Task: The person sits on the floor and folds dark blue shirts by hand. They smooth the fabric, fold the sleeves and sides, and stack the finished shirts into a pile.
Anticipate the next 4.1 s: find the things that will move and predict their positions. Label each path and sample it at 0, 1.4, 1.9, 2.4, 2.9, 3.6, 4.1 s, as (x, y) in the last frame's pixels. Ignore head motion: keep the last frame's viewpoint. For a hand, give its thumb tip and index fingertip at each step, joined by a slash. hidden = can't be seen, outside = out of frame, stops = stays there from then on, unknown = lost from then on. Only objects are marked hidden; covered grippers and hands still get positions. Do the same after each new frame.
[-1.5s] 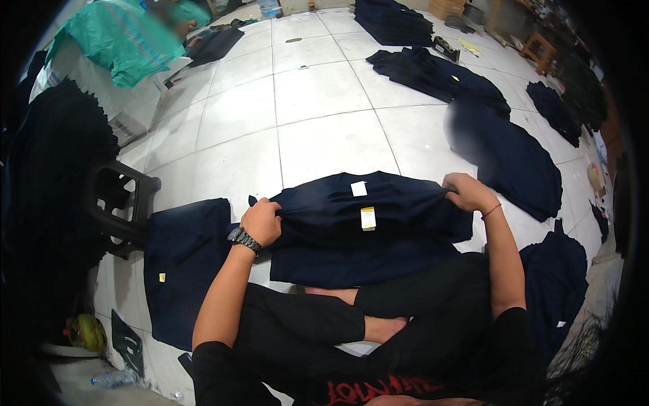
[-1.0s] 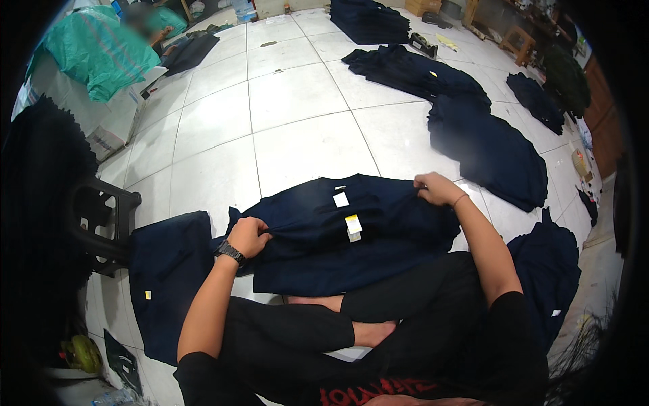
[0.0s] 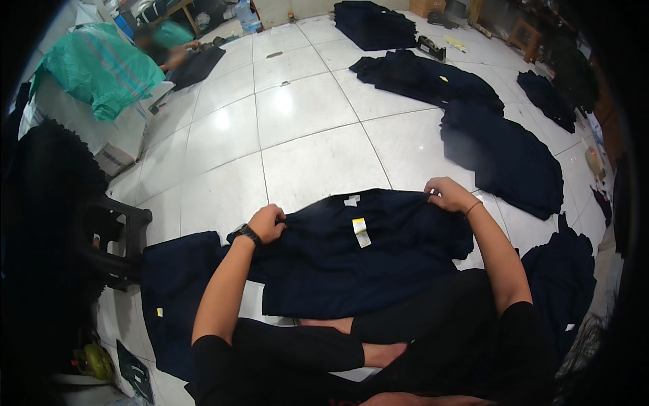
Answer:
bunch of navy T-shirts with tags: (357, 254) (359, 357) (393, 392) (354, 309) outside (257, 229) (194, 1)
left hand: (284, 227)/(283, 220) (147, 302)/(141, 289) (92, 302)/(78, 272) (101, 238)/(99, 221) unknown
right hand: (430, 199)/(427, 194) (566, 231)/(563, 216) (601, 237)/(601, 205) (567, 167)/(559, 144) unknown

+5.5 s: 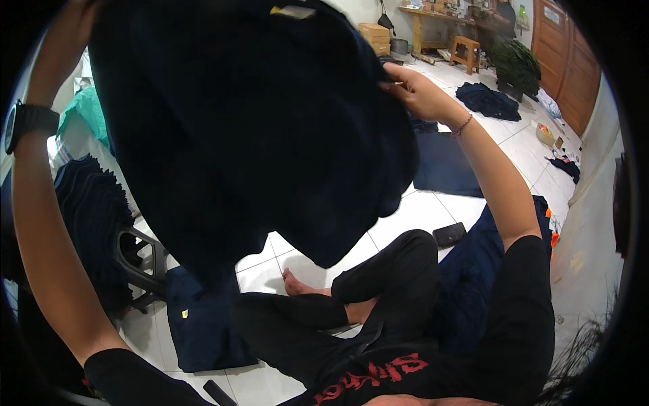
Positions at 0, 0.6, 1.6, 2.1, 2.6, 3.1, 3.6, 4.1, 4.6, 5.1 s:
bunch of navy T-shirts with tags: (259, 132) (249, 148) (277, 145) (273, 115) (261, 118) (282, 124) (262, 121) (243, 132) (312, 130) (294, 126)
left hand: (92, 12)/outside outside (133, 55)/(146, 39) (125, 2)/outside (108, 19)/(118, 8) (115, 27)/(128, 11) outside (100, 33)/(113, 11) (189, 161)/(188, 152) (219, 181)/(221, 178)
right hand: (385, 87)/(372, 76) (376, 111)/(371, 107) (395, 101)/(381, 96) (395, 89)/(389, 85) (352, 134)/(343, 128) (383, 97)/(379, 90) (369, 110)/(362, 105) (388, 82)/(383, 72) outside outside

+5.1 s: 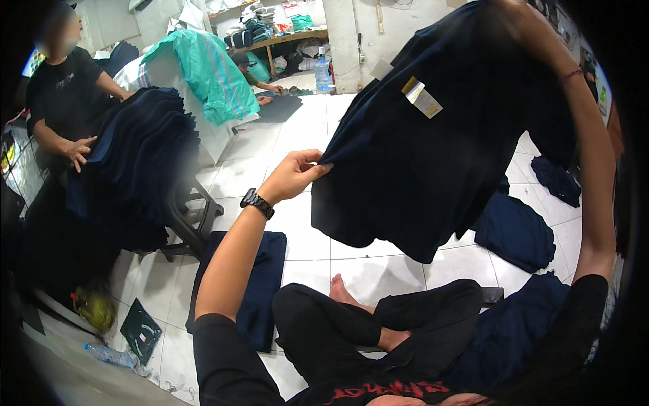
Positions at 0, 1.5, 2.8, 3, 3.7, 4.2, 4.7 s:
bunch of navy T-shirts with tags: (426, 147) (441, 171) (434, 177) (434, 180) (424, 180) (427, 185) (417, 188)
left hand: (330, 168)/(331, 166) (365, 194)/(363, 195) (360, 198)/(359, 200) (358, 197)/(354, 193) (352, 199)/(350, 194) (349, 194)/(351, 191) (338, 195)/(339, 194)
right hand: (509, 23)/(489, 2) (497, 18)/(480, 2) (490, 35)/(477, 22) (491, 41)/(478, 25) (483, 41)/(472, 26) (496, 44)/(483, 29) (492, 49)/(480, 35)

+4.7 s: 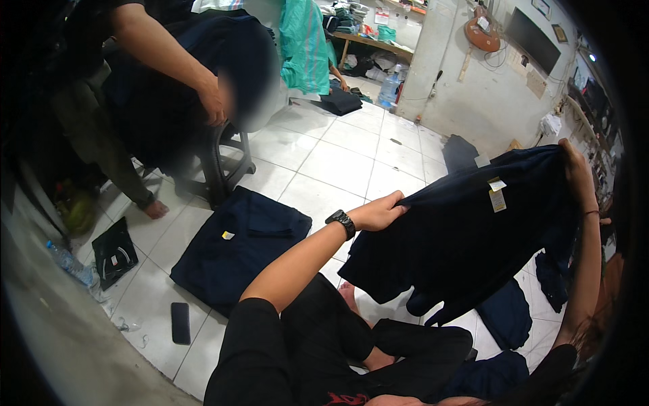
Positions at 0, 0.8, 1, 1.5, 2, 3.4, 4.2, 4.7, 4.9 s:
bunch of navy T-shirts with tags: (472, 233) (473, 236) (479, 243) (470, 247) (501, 240) (475, 157) (461, 200) stops
left hand: (406, 209)/(403, 208) (403, 216)/(400, 215) (403, 227)/(398, 229) (398, 218)/(399, 212) (413, 241)/(411, 241) (426, 22)/(425, 15) (391, 82)/(396, 70) (393, 110)/(406, 99) (395, 98)/(407, 84)
right hand: (567, 155)/(564, 140) (570, 174)/(565, 158) (570, 178)/(565, 162) (568, 181)/(564, 166) (580, 170)/(576, 153) (579, 167)/(579, 157) (557, 189)/(561, 178) (555, 202)/(555, 192) (561, 198)/(563, 188)

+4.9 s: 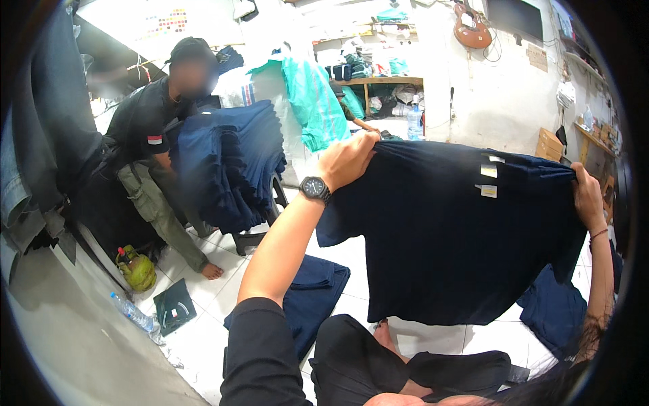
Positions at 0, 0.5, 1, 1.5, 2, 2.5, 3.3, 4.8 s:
bunch of navy T-shirts with tags: (456, 231) (466, 227) (460, 235) (460, 229) (472, 217) (444, 239) (432, 262) (433, 292)
left hand: (368, 154)/(372, 138) (375, 144)/(378, 127) (373, 148)/(377, 133) (371, 127)/(377, 112) (346, 112)/(355, 95) (393, 138)/(397, 129) (373, 273)/(377, 270) (374, 275)/(378, 269)
right hand: (577, 178)/(575, 166) (589, 185)/(586, 170) (595, 190)/(594, 177) (597, 178)/(596, 162) (613, 176)/(612, 159) (543, 175)/(543, 166) (493, 289)/(493, 287) (503, 302)/(503, 296)

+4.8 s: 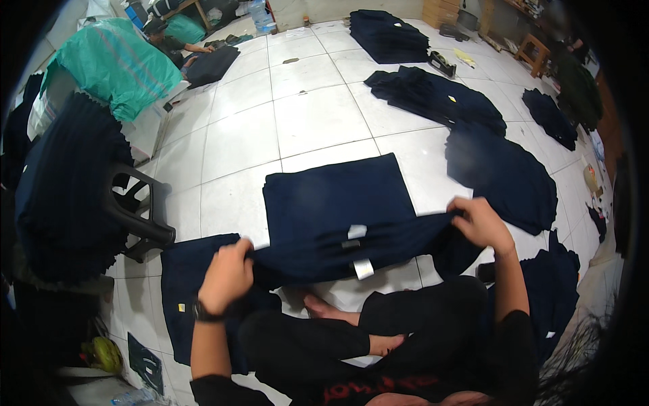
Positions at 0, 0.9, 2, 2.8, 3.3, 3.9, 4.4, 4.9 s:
bunch of navy T-shirts with tags: (345, 223) (342, 211) (342, 211) (341, 212) (330, 204) (330, 206) (335, 206) (334, 201)
left hand: (249, 260)/(250, 249) (290, 284)/(279, 280) (401, 283)/(378, 280) (259, 243)/(253, 241) (276, 254)/(258, 248) (270, 259)/(255, 253) (279, 254)/(267, 240) (425, 219)/(433, 197)
right hand: (456, 223)/(453, 212) (444, 258)/(447, 242) (492, 343)/(504, 330) (493, 322)/(509, 306) (451, 211)/(449, 208) (444, 214)/(442, 211) (436, 218)/(436, 214) (445, 210)/(444, 211)

